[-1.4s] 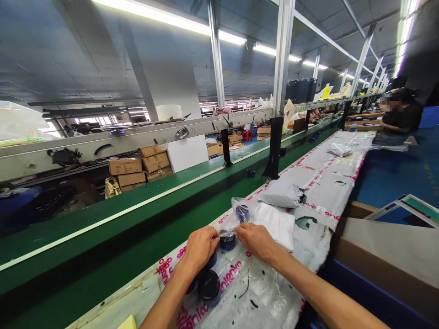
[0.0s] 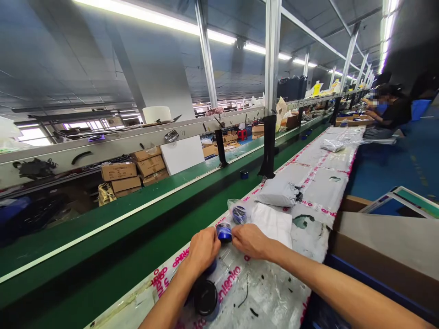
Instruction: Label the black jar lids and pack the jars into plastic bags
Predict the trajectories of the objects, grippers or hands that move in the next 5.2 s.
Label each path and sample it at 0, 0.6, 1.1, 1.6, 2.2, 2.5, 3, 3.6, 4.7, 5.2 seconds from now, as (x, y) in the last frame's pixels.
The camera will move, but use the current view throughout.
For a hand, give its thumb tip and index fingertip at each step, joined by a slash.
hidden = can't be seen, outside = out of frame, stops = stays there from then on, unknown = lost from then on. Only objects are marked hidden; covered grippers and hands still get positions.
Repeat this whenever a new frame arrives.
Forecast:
blue jar with black lid: (225, 234) (223, 234) (217, 236) (226, 222) (227, 228) stops
clear plastic bag: (224, 230) (223, 230) (218, 232) (227, 220) (227, 224) stops
clear plastic bag: hidden hidden hidden hidden hidden hidden hidden (263, 230) (258, 241) (207, 273)
left hand: (221, 241)/(215, 240) (214, 221)/(209, 227) (224, 246)/(218, 218) (232, 222)/(227, 217) (234, 221)/(237, 222) (232, 240)/(234, 239) (237, 285)/(242, 283) (247, 295)/(252, 289) (259, 246)/(253, 237) (192, 280)/(195, 284)
right hand: (235, 238)/(237, 242) (237, 213)/(238, 220) (226, 239)/(219, 233) (268, 239)/(266, 234) (261, 241)/(261, 234) (263, 234)/(262, 237) (259, 235)/(258, 233) (264, 226)/(264, 232) (259, 236)/(263, 235) (221, 266)/(222, 270)

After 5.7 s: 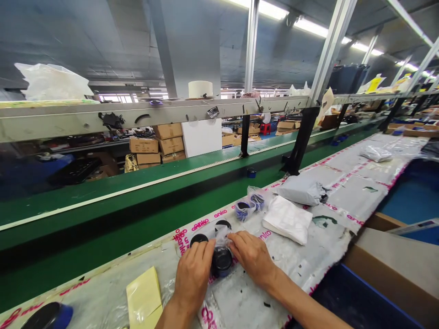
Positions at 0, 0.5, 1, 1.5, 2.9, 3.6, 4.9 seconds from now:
blue jar with black lid: (222, 261) (222, 261) (223, 262) (222, 249) (254, 238) stops
clear plastic bag: (221, 239) (221, 249) (223, 256) (223, 249) (254, 236) stops
clear plastic bag: hidden hidden hidden hidden (281, 218) (276, 222) (219, 268)
left hand: (205, 251)/(214, 240) (208, 264)/(213, 259) (207, 272)/(215, 281) (213, 263)/(216, 267) (247, 226)/(240, 225) (280, 229)/(276, 228) (218, 259)/(214, 255)
right hand: (231, 240)/(227, 239) (239, 253)/(235, 258) (241, 270)/(238, 275) (238, 264)/(237, 264) (290, 219)/(285, 220) (278, 228)/(276, 235) (216, 259)/(224, 264)

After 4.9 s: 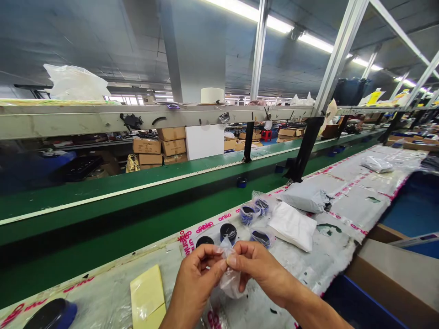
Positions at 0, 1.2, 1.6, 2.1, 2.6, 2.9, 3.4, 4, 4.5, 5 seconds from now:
blue jar with black lid: (204, 244) (204, 244) (204, 244) (204, 244) (204, 244) (204, 249) (203, 245) (202, 234) (208, 238) (211, 230)
clear plastic bag: (229, 270) (201, 261) (196, 218) (201, 229) (204, 241) (205, 244) (203, 242) (200, 233) (206, 235) (211, 227)
left hand: (229, 259)/(223, 256) (189, 272)/(184, 286) (187, 230)/(188, 235) (192, 244)/(195, 238) (190, 255)/(195, 256) (190, 260)/(198, 260) (192, 258)/(195, 260) (193, 251)/(196, 253) (203, 237)/(199, 233) (202, 221)/(204, 227)
right hand: (228, 259)/(234, 266) (213, 255)/(220, 260) (208, 220)/(211, 222) (214, 235)/(215, 238) (219, 248)/(216, 253) (220, 256)/(217, 259) (211, 256)/(213, 257) (209, 239)/(210, 241) (214, 223)/(213, 225) (262, 209)/(259, 205)

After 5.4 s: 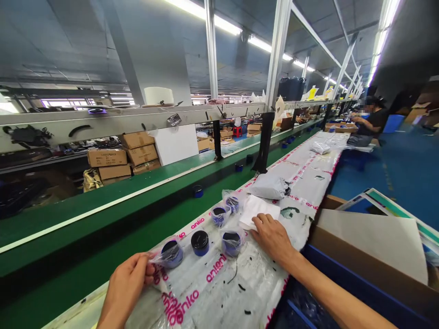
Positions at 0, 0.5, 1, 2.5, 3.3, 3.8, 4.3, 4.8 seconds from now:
blue jar with black lid: (171, 253) (172, 252) (175, 250) hidden hidden (146, 270) stops
blue jar with black lid: (200, 242) (200, 242) (200, 242) (200, 242) (200, 242) (200, 242) (200, 244) (196, 229)
clear plastic bag: (167, 252) (169, 250) (177, 247) hidden hidden (154, 267) stops
clear plastic bag: hidden hidden (257, 216) (194, 221) (200, 231) (202, 233) (200, 238) (196, 227)
left hand: (149, 254)/(154, 256) (171, 248)/(166, 240) (175, 251)/(178, 235) (178, 230)/(178, 233) (186, 252)/(189, 253) (188, 254)/(190, 256) (191, 256)/(191, 255) (184, 229)/(180, 234)
right hand: (255, 230)/(254, 226) (259, 227)/(255, 228) (257, 218)/(257, 223) (206, 220)/(204, 224) (210, 243)/(211, 245) (211, 248)/(214, 250) (210, 249)/(210, 249) (208, 217)/(208, 219)

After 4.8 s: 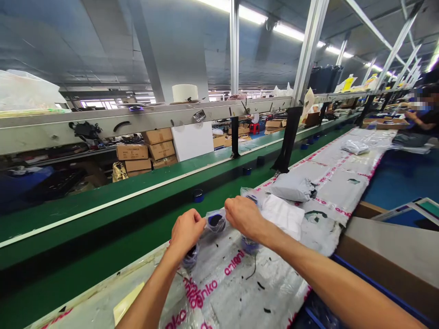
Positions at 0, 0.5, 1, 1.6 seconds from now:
blue jar with black lid: (250, 244) (250, 244) (244, 245) (230, 233)
blue jar with black lid: (190, 256) (195, 253) (198, 252) (220, 234)
blue jar with black lid: (215, 223) (224, 233) (224, 233) hidden
clear plastic bag: (250, 246) (250, 246) (243, 244) (230, 232)
clear plastic bag: (190, 258) (194, 254) (198, 250) (215, 237)
clear plastic bag: (215, 221) (224, 231) (224, 231) hidden
left hand: (204, 223)/(201, 227) (206, 230)/(205, 231) (205, 248)/(205, 244) (223, 232)/(226, 234)
right hand: (228, 213)/(228, 214) (243, 238)/(242, 223) (241, 232)/(245, 237) (228, 242)/(222, 223)

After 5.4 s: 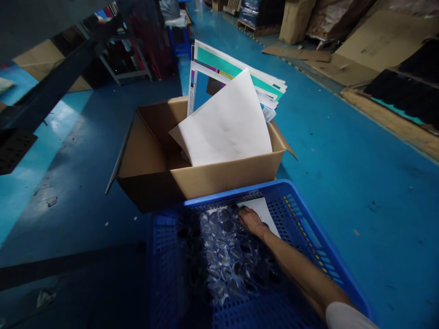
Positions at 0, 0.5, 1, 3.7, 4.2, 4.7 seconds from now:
right hand: (236, 217)/(236, 212) (241, 254)/(233, 251) unknown

